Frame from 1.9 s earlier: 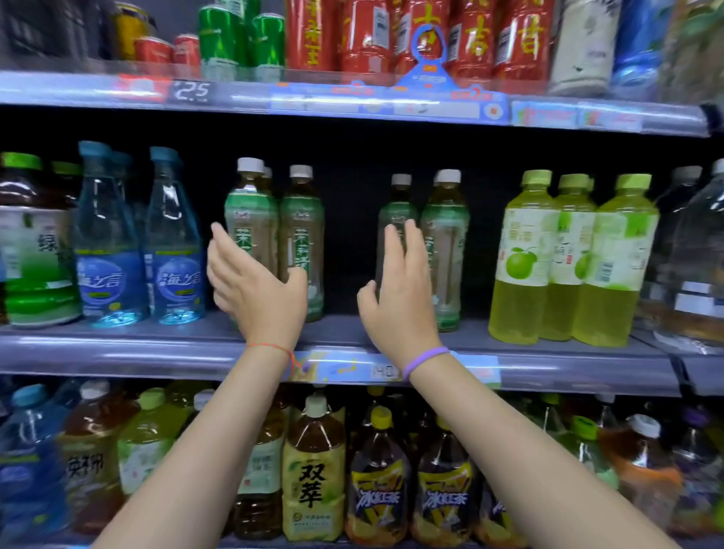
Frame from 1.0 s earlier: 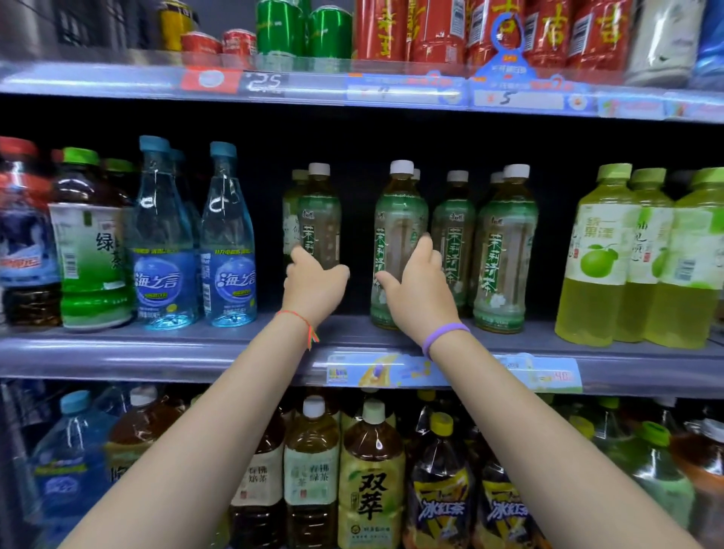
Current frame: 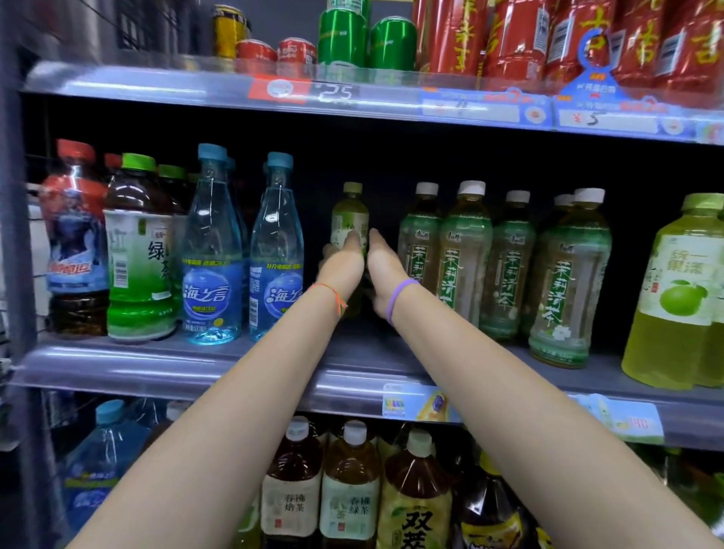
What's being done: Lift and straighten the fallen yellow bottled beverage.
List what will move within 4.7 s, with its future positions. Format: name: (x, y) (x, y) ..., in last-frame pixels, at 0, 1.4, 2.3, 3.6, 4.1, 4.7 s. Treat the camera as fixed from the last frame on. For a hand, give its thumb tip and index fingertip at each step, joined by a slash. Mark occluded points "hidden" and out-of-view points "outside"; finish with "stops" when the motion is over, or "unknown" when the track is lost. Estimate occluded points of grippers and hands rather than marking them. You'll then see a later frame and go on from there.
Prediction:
white-capped green jasmine tea bottle: (464, 260) (464, 260) (464, 260) (401, 264) stops
white-capped green jasmine tea bottle: (571, 277) (571, 277) (571, 277) (571, 277) (564, 275) (556, 273)
yellow-green plum drink bottle: (350, 247) (672, 264) (640, 286) stops
left hand: (354, 229)/(343, 250) (693, 324)/(652, 266) (543, 327)/(547, 338) (429, 275)/(385, 245) (505, 287)/(506, 273) (517, 300)/(509, 261)
right hand: (369, 226)/(349, 246) (646, 259)/(673, 249) (612, 304)/(600, 303) (432, 260)/(415, 274) (532, 246)/(539, 203) (528, 238)/(533, 227)

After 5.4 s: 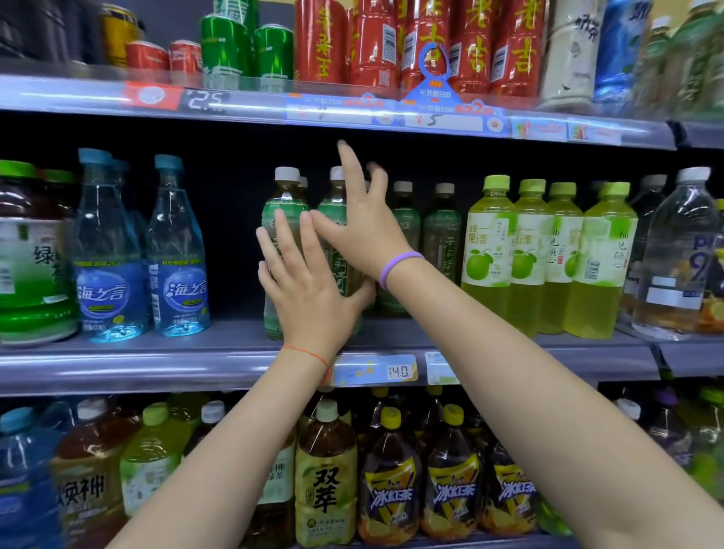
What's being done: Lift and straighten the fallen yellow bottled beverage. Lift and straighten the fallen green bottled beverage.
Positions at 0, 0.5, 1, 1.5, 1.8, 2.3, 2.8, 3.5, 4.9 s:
white-capped green jasmine tea bottle: (400, 247) (400, 247) (396, 247) (375, 251) stops
white-capped green jasmine tea bottle: (442, 243) (442, 243) (442, 243) (442, 243) (444, 246) (420, 246) (410, 247) stops
yellow-green plum drink bottle: (490, 255) (490, 255) (490, 255) (490, 255) (490, 255) (490, 255) (490, 255) (490, 255) (474, 256)
yellow-green plum drink bottle: (560, 257) (560, 257) (560, 257) (560, 257) (560, 257) (560, 257) (560, 257) (560, 257) (531, 256)
left hand: (371, 276)/(299, 221) (356, 273)/(294, 224) (356, 271)/(292, 225) (352, 274)/(283, 230) (352, 274)/(284, 230) (352, 275)/(287, 231) (358, 277)/(338, 237) (544, 286)/(528, 233) (490, 275)/(458, 226)
right hand: (314, 212)/(337, 147) (389, 243)/(419, 231) (382, 263)/(400, 273) (382, 240)/(390, 276) (406, 251)/(457, 240) (401, 264)/(432, 260) (396, 259)/(410, 235) (596, 253)/(632, 218) (510, 276)/(547, 255)

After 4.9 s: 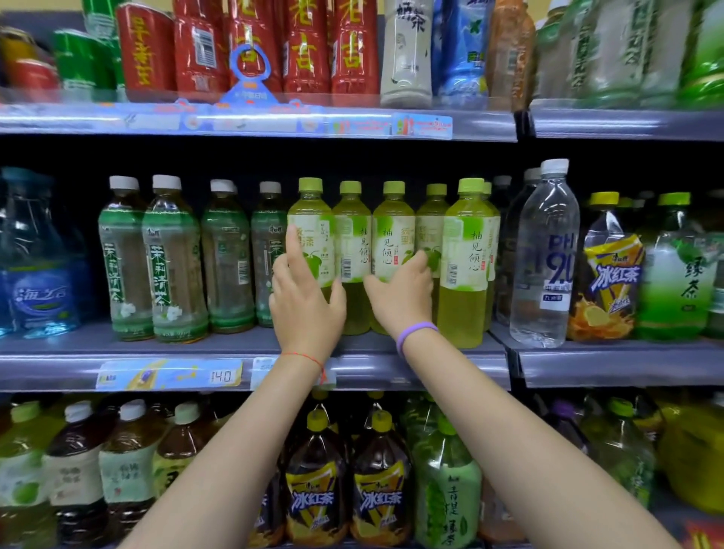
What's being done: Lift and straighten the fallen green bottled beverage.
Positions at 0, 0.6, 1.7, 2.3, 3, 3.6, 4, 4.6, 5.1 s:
yellow-green plum drink bottle: (393, 257) (360, 260) stops
yellow-green plum drink bottle: (431, 255) (431, 255) (421, 253) (401, 253) stops
yellow-green plum drink bottle: (491, 256) (491, 256) hidden (450, 256) hidden hidden hidden hidden (454, 256)
left hand: (336, 277)/(288, 228) (318, 270)/(291, 247) (443, 287)/(410, 269) (450, 264)/(447, 265) (474, 255)/(463, 259) (464, 247)/(467, 250) (450, 244)/(478, 249) (449, 254)/(467, 252) (379, 281)/(321, 241)
right hand: (369, 278)/(418, 255) (336, 289)/(365, 280) (443, 289)/(477, 267) (444, 281)/(466, 274) (446, 299)/(468, 286) (444, 297)/(479, 276) (445, 286)/(465, 275) (456, 288)/(492, 249) (389, 288)/(409, 256)

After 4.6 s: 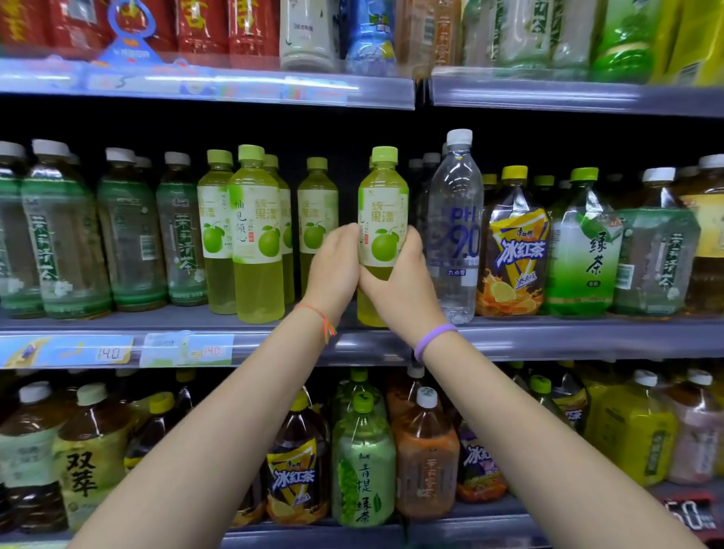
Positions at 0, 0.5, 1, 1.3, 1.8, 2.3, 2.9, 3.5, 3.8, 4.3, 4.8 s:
yellow-green plum drink bottle: (221, 231) (221, 231) (221, 231) (221, 231) (221, 231) (221, 231) (221, 231) (228, 230) (206, 229) (189, 228) (208, 230)
yellow-green plum drink bottle: (256, 234) (258, 234) (255, 233) (257, 232) (260, 232) (279, 233) (319, 235) stops
yellow-green plum drink bottle: (318, 230) (318, 230) (323, 231) (322, 231) (312, 231) (314, 230) (300, 229) stops
left hand: (351, 227)/(371, 226) (284, 256)/(222, 213) (275, 254)/(223, 217) (274, 255)/(226, 223) (280, 271)/(236, 233) (293, 272)/(252, 231) (314, 285)/(298, 236) (249, 265)/(201, 240) (225, 268)/(183, 250) (206, 273)/(165, 246) (219, 272)/(190, 253)
right hand: (357, 262)/(399, 224) (294, 264)/(321, 231) (298, 259)/(340, 251) (298, 263)/(336, 258) (307, 278)/(328, 243) (308, 278)/(308, 261) (315, 273)/(333, 242) (247, 282)/(248, 238) (252, 280)/(246, 242) (254, 281)/(251, 254) (240, 295)/(228, 271)

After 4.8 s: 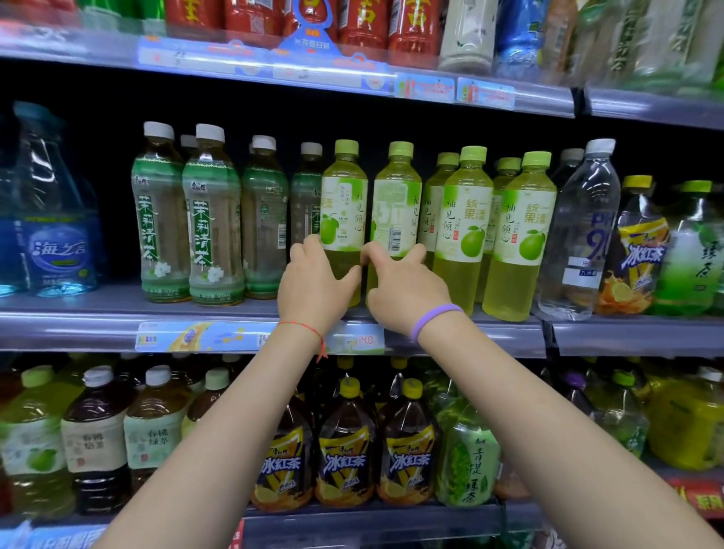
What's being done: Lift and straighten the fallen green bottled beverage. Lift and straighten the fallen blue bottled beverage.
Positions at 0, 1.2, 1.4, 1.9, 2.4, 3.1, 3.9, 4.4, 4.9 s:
yellow-green plum drink bottle: (344, 222) hidden hidden hidden hidden hidden hidden hidden (377, 222)
left hand: (359, 264)/(323, 244) (375, 222)/(403, 231) (376, 224)/(409, 235) (371, 218)/(408, 230) (363, 214)/(394, 228) (419, 235)/(383, 207) (413, 261)/(366, 213) (384, 246)/(358, 213) (207, 240)/(164, 192)
right hand: (386, 287)/(370, 263) (376, 274)/(421, 247) (386, 280)/(409, 267) (397, 236)/(414, 239) (382, 243)/(393, 248) (457, 267)/(491, 225) (429, 280)/(480, 240) (435, 270)/(451, 227) (223, 270)/(236, 241)

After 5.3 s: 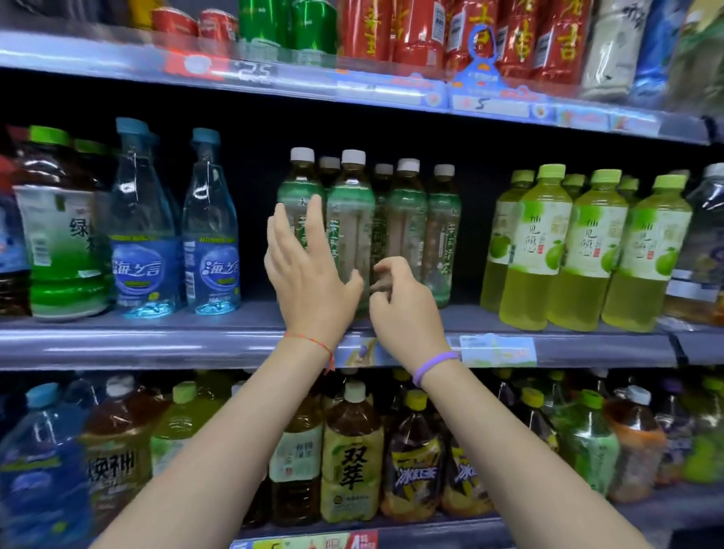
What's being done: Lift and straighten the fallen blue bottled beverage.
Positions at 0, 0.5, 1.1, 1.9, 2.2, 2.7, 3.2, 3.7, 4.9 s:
white-capped green jasmine tea bottle: (405, 234) (405, 234) (414, 238) (457, 241) (454, 241) (454, 241) (463, 240) stops
left hand: (348, 269)/(310, 204) (415, 268)/(378, 231) (441, 269)/(389, 245) (456, 267)/(431, 245) (466, 245)/(409, 246) (486, 246)/(438, 247) (365, 247)/(326, 210) (359, 265)/(311, 229) (359, 277)/(316, 267)
right hand: (383, 293)/(374, 269) (431, 264)/(453, 256) (438, 276)/(451, 255) (434, 292)/(460, 273) (429, 285)/(466, 266) (435, 286)/(464, 269) (414, 262)/(417, 233) (366, 261)/(399, 252) (376, 264)/(405, 251)

